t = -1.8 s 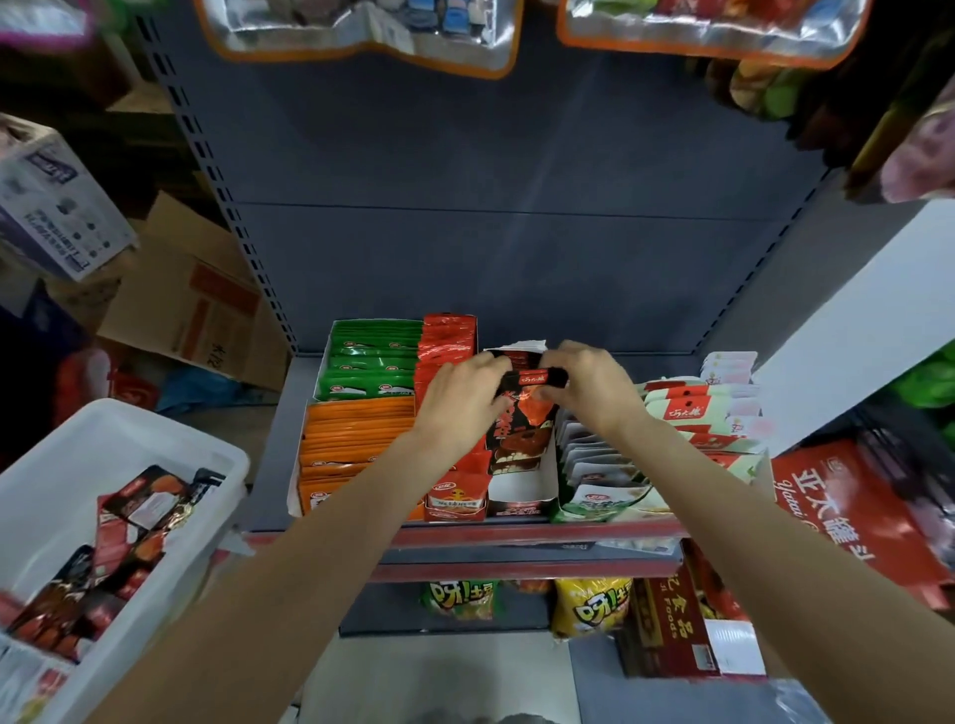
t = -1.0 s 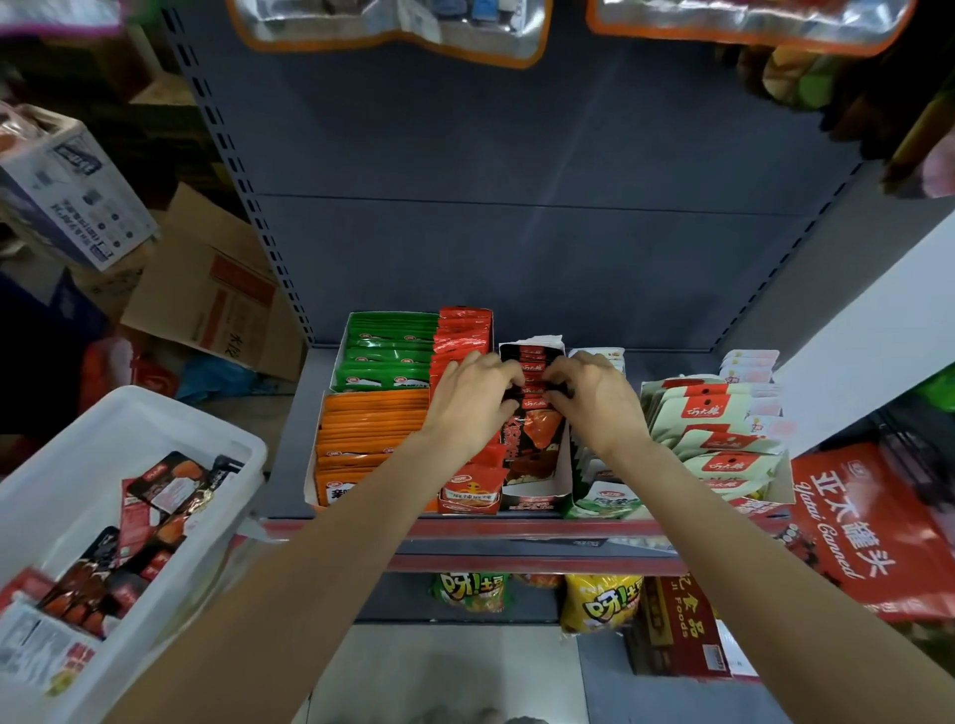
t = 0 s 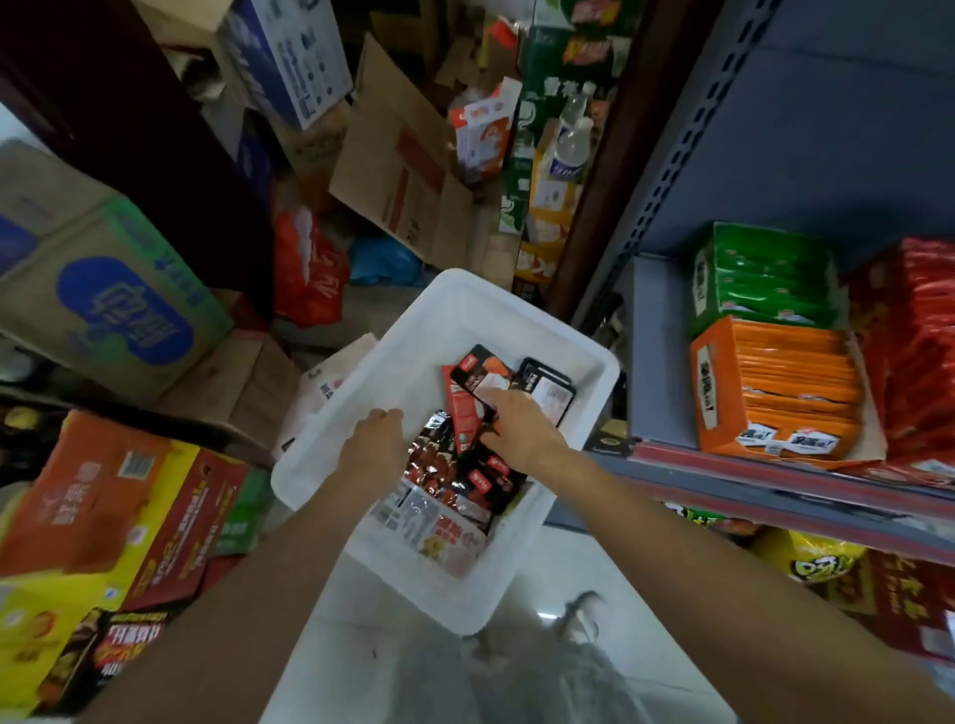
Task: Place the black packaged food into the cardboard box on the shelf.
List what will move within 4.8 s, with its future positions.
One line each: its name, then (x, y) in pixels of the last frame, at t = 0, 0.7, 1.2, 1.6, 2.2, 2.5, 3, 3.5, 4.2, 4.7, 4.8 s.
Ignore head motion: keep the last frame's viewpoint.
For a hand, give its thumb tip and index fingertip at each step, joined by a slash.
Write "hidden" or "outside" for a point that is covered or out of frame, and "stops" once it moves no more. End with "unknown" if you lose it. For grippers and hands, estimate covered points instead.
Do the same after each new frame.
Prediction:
red snack packets: (460, 406) (447, 394) (469, 362) (564, 332) (823, 292) (917, 314) outside outside outside outside outside
left hand: (397, 441)/(397, 413) (371, 415)/(384, 409) (432, 373)/(423, 374) (543, 404)/(554, 388) (732, 290)/(749, 256) (910, 292)/(913, 234) outside outside outside outside outside
right hand: (486, 432)/(483, 385) (470, 431)/(460, 407) (482, 385)/(483, 378) (556, 342)/(563, 330) (879, 306)/(875, 292) outside outside outside outside outside outside

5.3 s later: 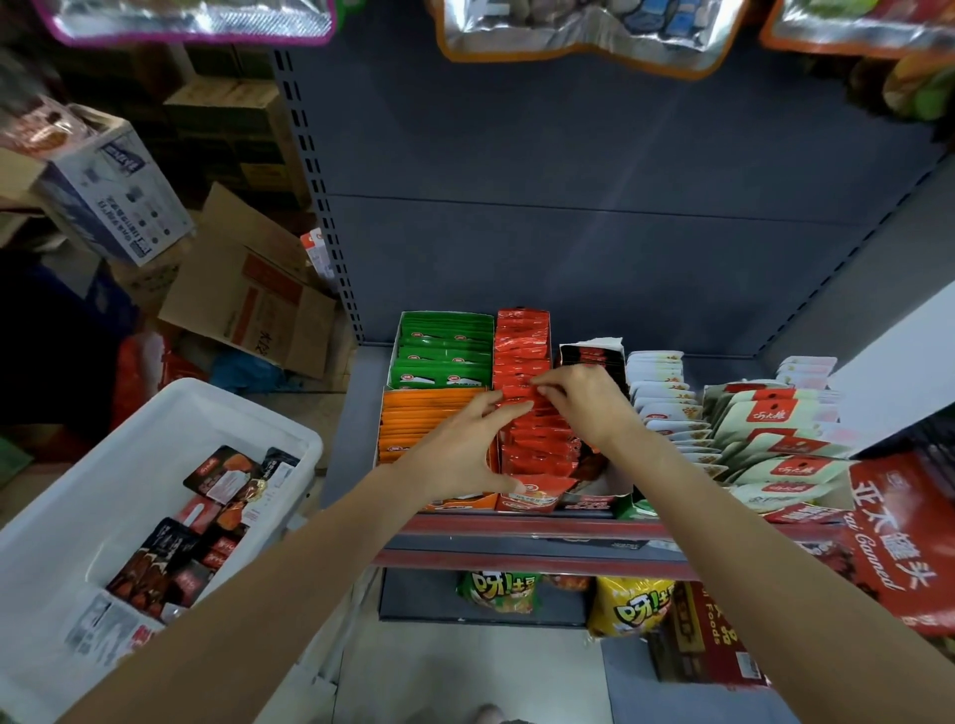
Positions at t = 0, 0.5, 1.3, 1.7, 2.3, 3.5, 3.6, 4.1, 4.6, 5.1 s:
black snack packets: hidden hidden (231, 510) (206, 497) (211, 481) (526, 386) (586, 390) (641, 399) (611, 410) (608, 423)
left hand: (526, 485)/(531, 394) (307, 410)/(314, 418) (156, 570)/(181, 526) (202, 542)/(196, 540) (188, 483)/(171, 499) (512, 393)/(491, 391) (572, 399)/(551, 391) (567, 406)/(574, 391) (590, 424)/(579, 376) (568, 404)/(573, 398)
right hand: (541, 384)/(527, 380) (364, 398)/(358, 393) (206, 559)/(255, 483) (225, 493)/(214, 514) (230, 469)/(229, 466) (537, 378)/(555, 350) (595, 380)/(612, 353) (643, 395)/(663, 379) (623, 391)/(642, 389) (620, 412)/(607, 399)

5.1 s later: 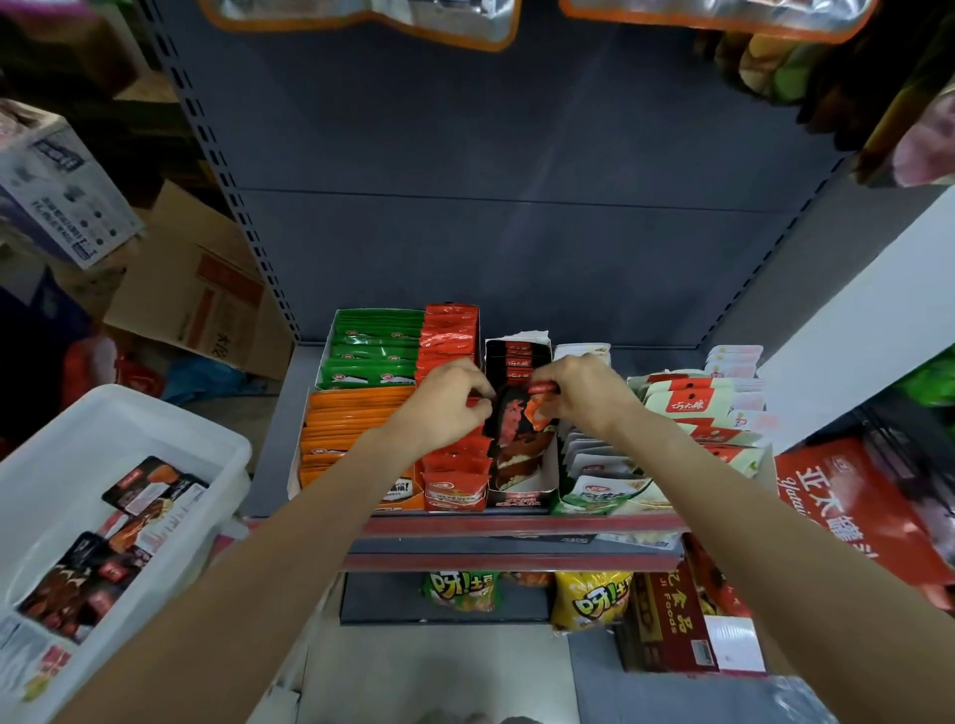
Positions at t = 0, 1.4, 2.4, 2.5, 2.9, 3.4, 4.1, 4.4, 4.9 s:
black snack packets: (522, 418) (486, 430) hidden hidden hidden hidden hidden hidden hidden
black snack packets: (142, 487) (142, 487) (136, 487) (141, 484) (75, 466) (103, 428) (488, 400) (547, 385) (536, 399)
left hand: (487, 400)/(495, 393) (200, 444)/(212, 434) (99, 495)/(103, 494) (109, 487)/(111, 493) (28, 461)/(29, 470) (78, 435)/(85, 396) (484, 402)/(471, 385) (512, 480)/(490, 383) (482, 482)/(490, 381)
right hand: (540, 407)/(528, 394) (248, 423)/(244, 409) (163, 530)/(182, 515) (162, 519)/(170, 522) (136, 447)/(113, 461) (139, 402)/(120, 420) (505, 389)/(515, 354) (565, 378)/(579, 349) (546, 390)/(548, 369)

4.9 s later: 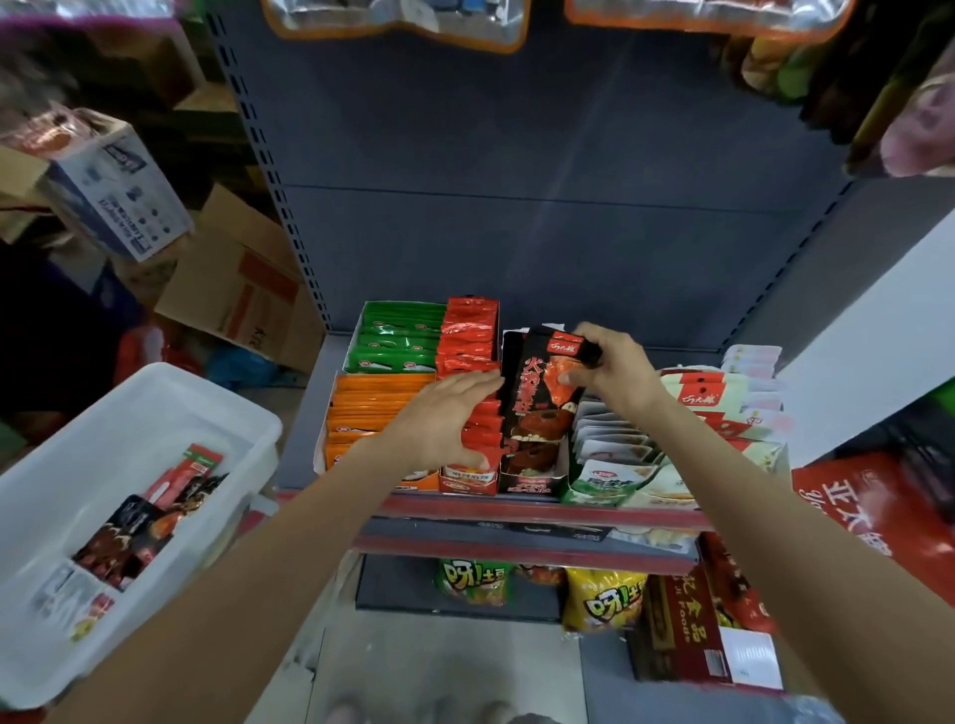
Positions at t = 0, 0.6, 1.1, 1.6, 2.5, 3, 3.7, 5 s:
black snack packets: (548, 384) (530, 432) (529, 432) hidden hidden hidden hidden hidden
black snack packets: hidden hidden hidden hidden (121, 526) (131, 488) (129, 410) (549, 361)
left hand: (493, 463)/(505, 368) (493, 462)/(502, 371) (471, 423)/(472, 369) (133, 466)/(144, 468) (107, 531)/(123, 522) (131, 525)/(104, 542) (137, 396)/(153, 391) (542, 367)/(527, 330)
right hand: (558, 377)/(561, 356) (549, 404)/(542, 394) (513, 381)/(504, 373) (203, 463)/(201, 440) (159, 512)/(168, 519) (159, 471)/(166, 486) (190, 402)/(169, 397) (571, 396)/(578, 389)

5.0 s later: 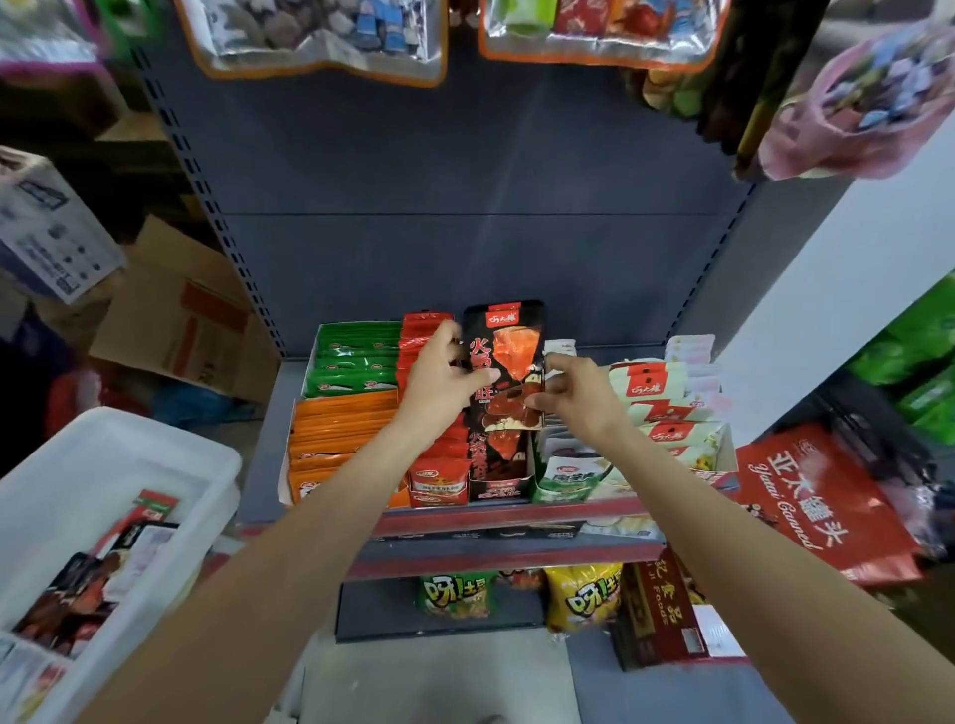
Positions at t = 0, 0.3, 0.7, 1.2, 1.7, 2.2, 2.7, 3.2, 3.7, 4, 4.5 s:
black snack packets: (503, 366) (496, 386) (503, 406) (503, 436) (490, 435) (448, 444) hidden hidden hidden hidden hidden
black snack packets: hidden hidden hidden hidden hidden hidden (95, 573) (95, 557) (93, 576) (96, 574) (28, 541)
left hand: (498, 372)/(480, 339) (490, 379)/(486, 353) (499, 400)/(490, 362) (482, 411)/(488, 396) (468, 399)/(470, 384) (122, 486)/(133, 487) (25, 643)/(63, 589) (36, 600)/(43, 590) (96, 623)/(62, 590) (85, 591)/(84, 589) (24, 542)/(48, 526)
right hand: (529, 398)/(534, 390) (517, 415)/(523, 402) (522, 397)/(523, 384) (523, 410)/(517, 405) (499, 402)/(491, 388) (196, 473)/(201, 454) (82, 605)/(118, 557) (88, 584)/(113, 547) (83, 603)/(104, 565) (87, 616)/(105, 555) (7, 604)/(36, 516)

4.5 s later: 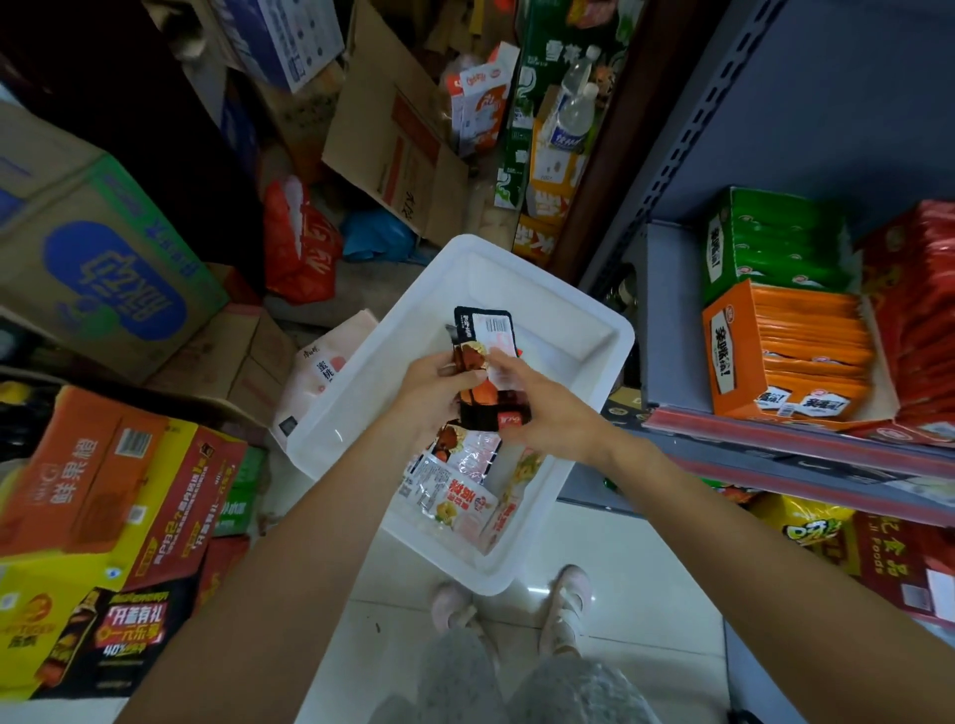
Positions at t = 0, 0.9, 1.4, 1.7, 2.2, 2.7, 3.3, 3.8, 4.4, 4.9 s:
black snack packets: (486, 373) outside outside outside outside outside outside outside outside hidden
left hand: (482, 374)/(483, 360) outside outside outside outside outside outside outside outside (652, 368)/(629, 360)
right hand: (492, 433)/(488, 349) outside outside outside outside outside outside outside outside (732, 369)/(700, 339)

